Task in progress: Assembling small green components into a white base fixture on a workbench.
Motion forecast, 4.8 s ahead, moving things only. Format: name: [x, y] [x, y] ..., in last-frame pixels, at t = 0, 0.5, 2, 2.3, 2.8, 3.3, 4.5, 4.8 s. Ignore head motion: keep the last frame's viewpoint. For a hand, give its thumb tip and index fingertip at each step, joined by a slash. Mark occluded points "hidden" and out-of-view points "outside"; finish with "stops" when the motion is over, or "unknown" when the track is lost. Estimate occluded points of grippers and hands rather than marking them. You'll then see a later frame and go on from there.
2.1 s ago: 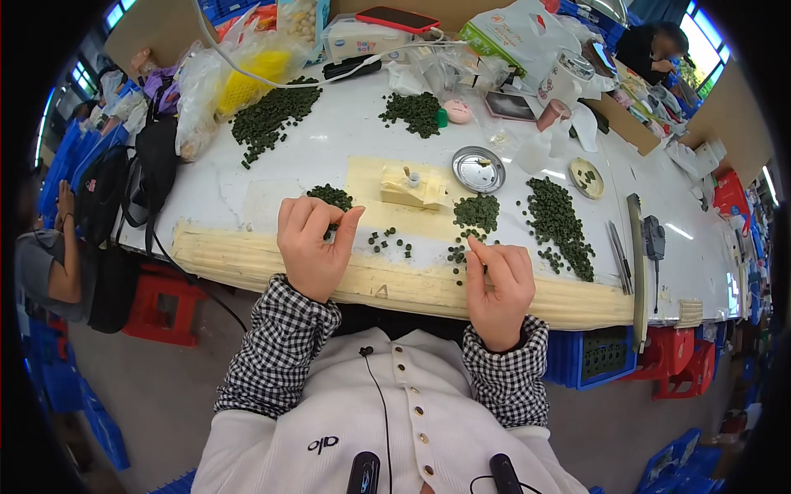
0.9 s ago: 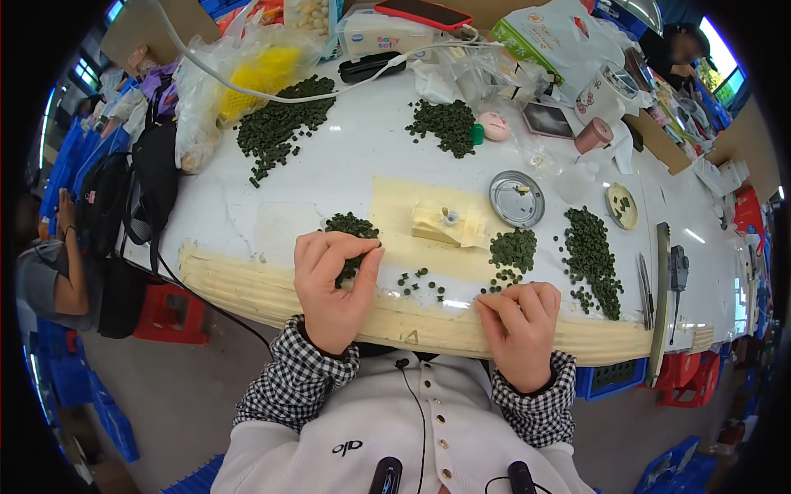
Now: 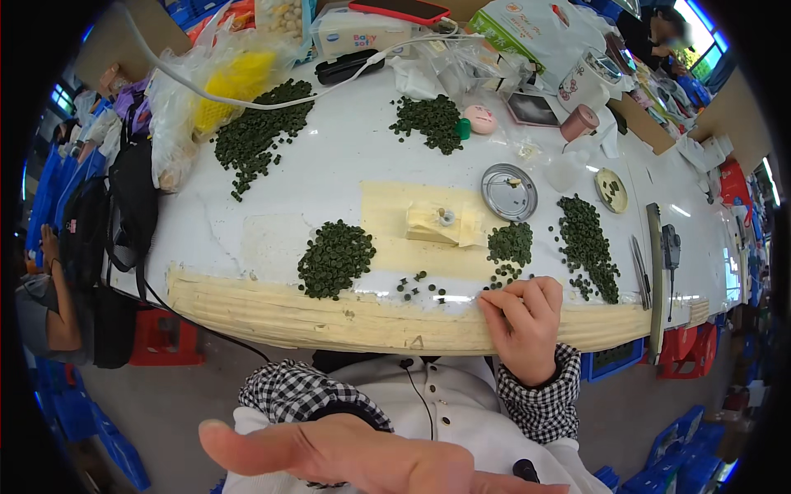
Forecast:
left hand: [254, 448]/outside [227, 438]/outside [357, 280]/[353, 272] [364, 267]/[361, 259] [367, 258]/[366, 250] [359, 257]/[357, 252] [358, 252]/[357, 247] [356, 246]/[356, 237]
right hand: [486, 303]/[493, 298] [484, 304]/[488, 292] [498, 301]/[504, 292] [500, 301]/[506, 293] [499, 303]/[504, 292] [504, 297]/[508, 285] [474, 299]/[474, 285] [473, 295]/[474, 284]

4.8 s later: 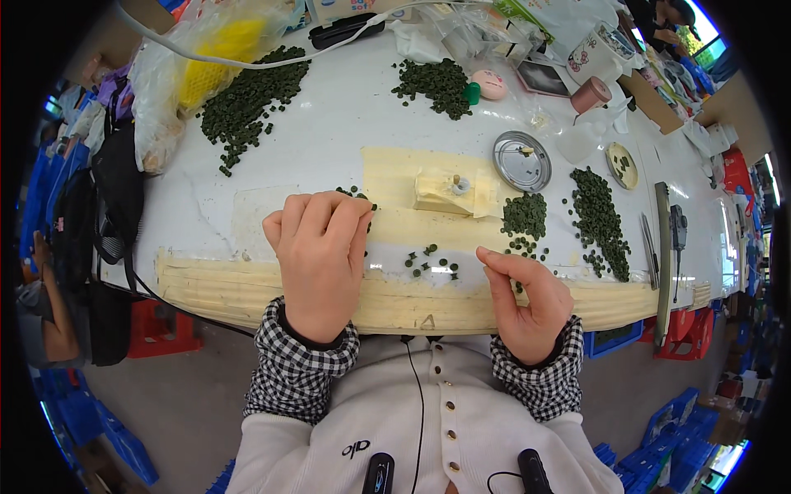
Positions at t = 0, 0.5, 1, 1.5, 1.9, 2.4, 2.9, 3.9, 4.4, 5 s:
small dark green disc: hidden hidden [470, 255] [462, 254] [459, 252] [458, 253] [449, 250] stops
left hand: [363, 215]/[364, 206] [357, 227]/[363, 211] [441, 267]/[453, 242] [439, 271]/[444, 248] [441, 273]/[446, 250] [438, 265]/[440, 246] [434, 265]/[436, 246] [431, 261]/[442, 244] stops
right hand: [490, 269]/[493, 258] [489, 267]/[496, 259] [471, 269]/[477, 255] [464, 263]/[467, 252] [465, 261]/[467, 247] [464, 263]/[466, 247] [460, 277]/[454, 249] [459, 279]/[453, 250] unknown

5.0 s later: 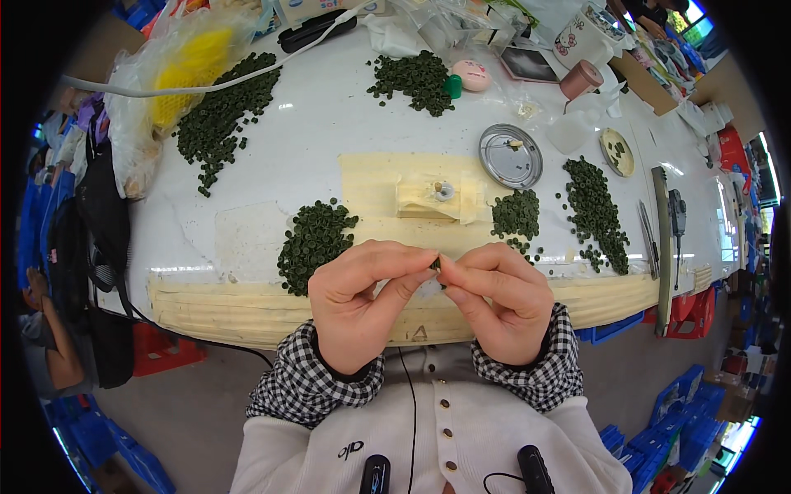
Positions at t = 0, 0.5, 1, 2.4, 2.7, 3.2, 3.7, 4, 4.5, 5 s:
thin applicator stick: [439, 186] [439, 186] [439, 186] [440, 234] [434, 238] [447, 213] [440, 181] stops
small dark green cylindrical piece: [435, 264] [434, 260] [430, 263] [420, 247] [416, 248] [415, 249] [409, 245] [416, 249] [417, 252] [397, 250]
small dark green disc: [438, 263] [438, 259] [434, 263] [421, 246] [419, 246] [418, 248] [412, 244] [419, 248] [419, 251] [398, 249]
left hand: [419, 274]/[428, 256] [421, 273]/[425, 251] [419, 273]/[424, 256] [410, 262]/[412, 238] [408, 263]/[410, 239] [406, 264]/[408, 240] [402, 262]/[401, 237] [405, 265]/[407, 240] [406, 267]/[411, 243] [385, 260]/[388, 244]
right hand: [447, 291]/[439, 259] [449, 287]/[441, 256] [447, 291]/[436, 259] [461, 222]/[461, 208] [449, 228]/[452, 218] [466, 201]/[472, 193] [472, 198]/[474, 172] [445, 280]/[431, 240] [439, 286]/[425, 246] [505, 266]/[510, 254]

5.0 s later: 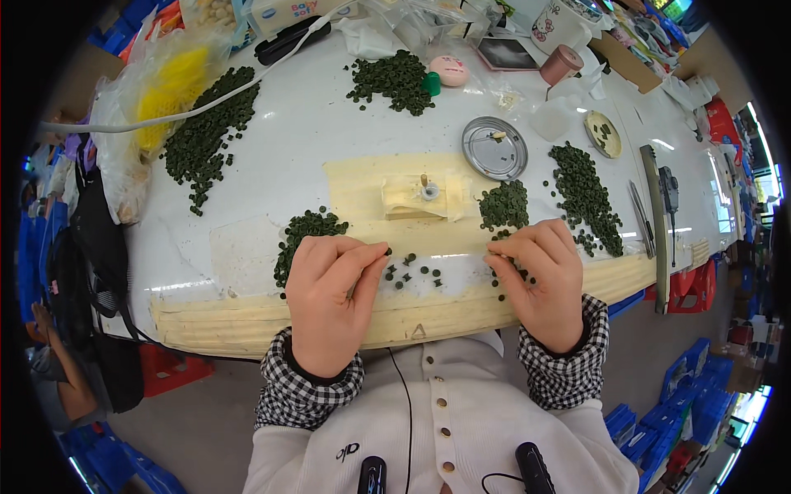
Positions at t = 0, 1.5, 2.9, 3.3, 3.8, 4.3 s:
small dark green cylindrical piece: hidden [423, 267] [410, 258] stops
small dark green disc: hidden [446, 268] [415, 257] stops
left hand: [377, 263]/[379, 247] [412, 277]/[419, 253] [396, 263]/[404, 249] [401, 270]/[408, 245] [400, 268]/[401, 246] [400, 273]/[402, 254]
right hand: [497, 259]/[501, 246] [457, 277]/[450, 253] [435, 277]/[418, 256] [435, 279]/[418, 256] [433, 278]/[415, 254] [432, 284]/[413, 264]

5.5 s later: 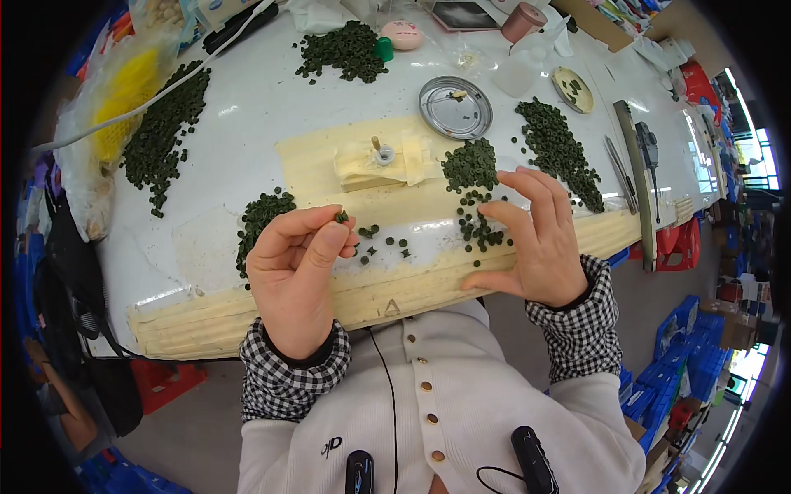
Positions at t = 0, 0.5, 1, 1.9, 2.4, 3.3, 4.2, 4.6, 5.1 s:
thin applicator stick: [376, 144] [376, 144] [372, 164] [364, 212] [390, 144] [374, 145] stops
small dark green cylindrical piece: [341, 217] [344, 215] [344, 214] [358, 223] [357, 222] [354, 221] [363, 259] stops
small dark green disc: [342, 215] [345, 214] [346, 213] [361, 221] [360, 220] [356, 219] [364, 259] stops
left hand: [330, 232]/[329, 209] [337, 228]/[334, 206] [339, 227]/[336, 202] [352, 238]/[351, 215] [351, 237]/[350, 214] [349, 239]/[347, 215] [346, 267]/[354, 252] [296, 234]/[292, 225] [288, 221]/[285, 219]
right hand: [467, 273]/[491, 201] [450, 211]/[476, 161] [381, 152]/[384, 137] [373, 194]/[386, 178] [396, 133]/[417, 122] [398, 257]/[367, 217] [461, 238]/[464, 228] [463, 233]/[468, 221] [467, 239]/[467, 223]

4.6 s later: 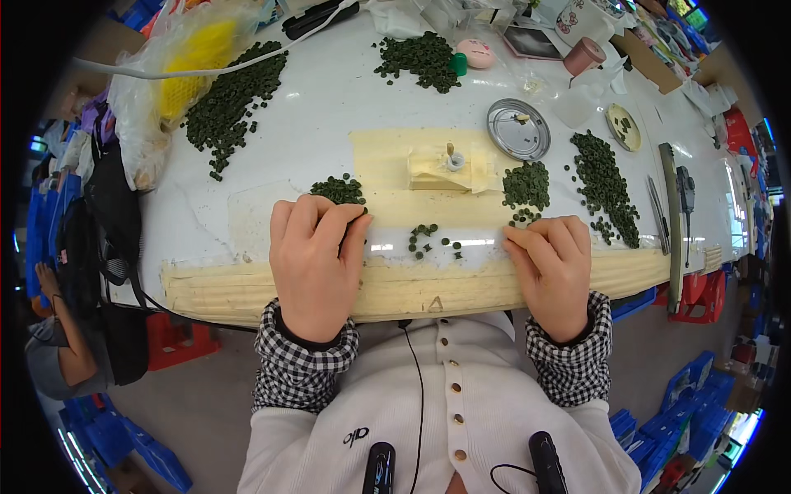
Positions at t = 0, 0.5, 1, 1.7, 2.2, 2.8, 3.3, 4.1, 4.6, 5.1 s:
small dark green cylindrical piece: hidden hidden [419, 249] [437, 244] [436, 247] [438, 246] [441, 241] [441, 241] [438, 240] [442, 245]
small dark green disc: hidden hidden hidden [461, 235] [456, 233] [452, 236] [448, 239] stops
left hand: [358, 219]/[357, 210] [354, 206]/[352, 203] [406, 259]/[408, 237] [425, 258]/[436, 227] [426, 260]/[429, 235] [427, 261]/[429, 236] [429, 258]/[430, 236] [429, 256]/[434, 231] [425, 254]/[429, 232] [430, 255]/[436, 238]
right hand: [511, 247]/[518, 236] [514, 253]/[517, 238] [503, 253]/[509, 245] [463, 254]/[454, 225] [460, 245]/[458, 227] [459, 244]/[461, 229] [458, 249]/[457, 229] [459, 262]/[451, 235] stops

